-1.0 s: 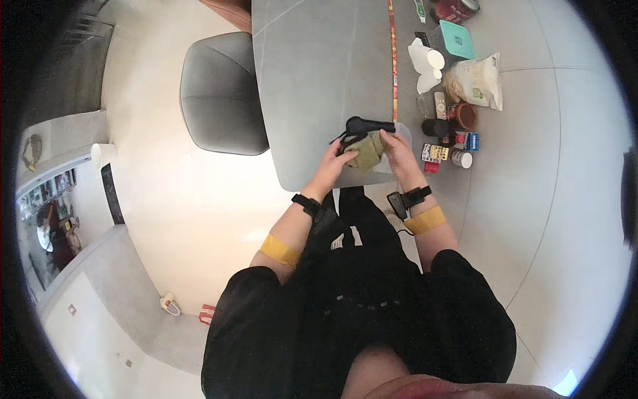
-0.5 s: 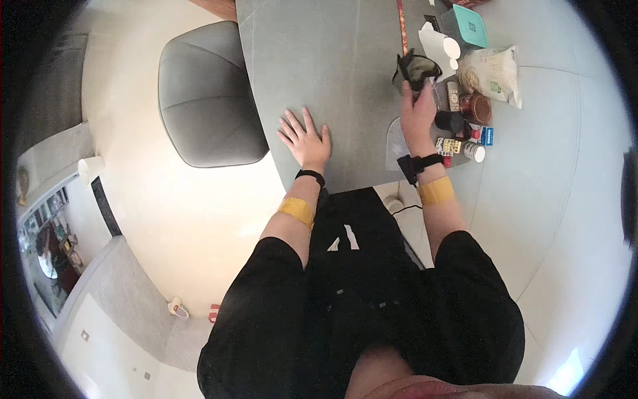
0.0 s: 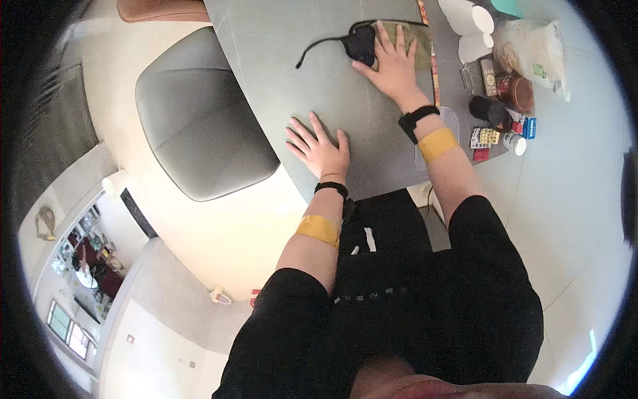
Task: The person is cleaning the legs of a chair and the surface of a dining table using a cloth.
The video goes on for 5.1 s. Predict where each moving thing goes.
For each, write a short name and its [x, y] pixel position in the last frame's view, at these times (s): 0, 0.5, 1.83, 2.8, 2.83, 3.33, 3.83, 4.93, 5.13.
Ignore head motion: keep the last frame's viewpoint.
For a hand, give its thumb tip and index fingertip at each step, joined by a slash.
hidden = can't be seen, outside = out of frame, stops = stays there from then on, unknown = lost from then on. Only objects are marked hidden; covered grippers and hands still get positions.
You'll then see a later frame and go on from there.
olive green cloth with black trim: [391, 45] [379, 53] [353, 130] [374, 85] [374, 86] [384, 92] [381, 82] [384, 51] outside
left hand: [339, 131]/[310, 113] [326, 133]/[298, 115] [370, 159]/[354, 136] [386, 99]/[398, 77] [384, 109]/[399, 88] [397, 111]/[406, 86] [393, 106]/[404, 82] [391, 64]/[406, 44] outside
right hand: [355, 65]/[374, 33] [350, 73]/[360, 45] [328, 166]/[324, 139] [421, 151]/[433, 134] [420, 151]/[433, 134] [419, 152]/[434, 134] [419, 153]/[433, 134] [425, 155]/[437, 138] unknown

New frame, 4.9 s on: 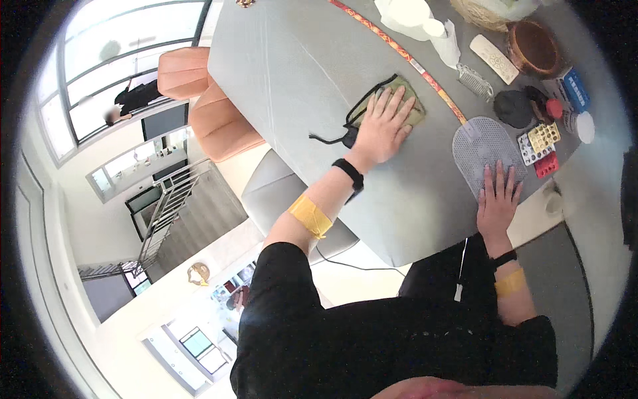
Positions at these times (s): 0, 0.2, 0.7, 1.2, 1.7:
olive green cloth with black trim: [385, 110] [308, 69] [384, 115] [403, 153] [375, 137]
left hand: [401, 116]/[399, 87] [326, 55]/[305, 43] [406, 135]/[407, 105] [431, 167]/[430, 139] [398, 130]/[379, 110]

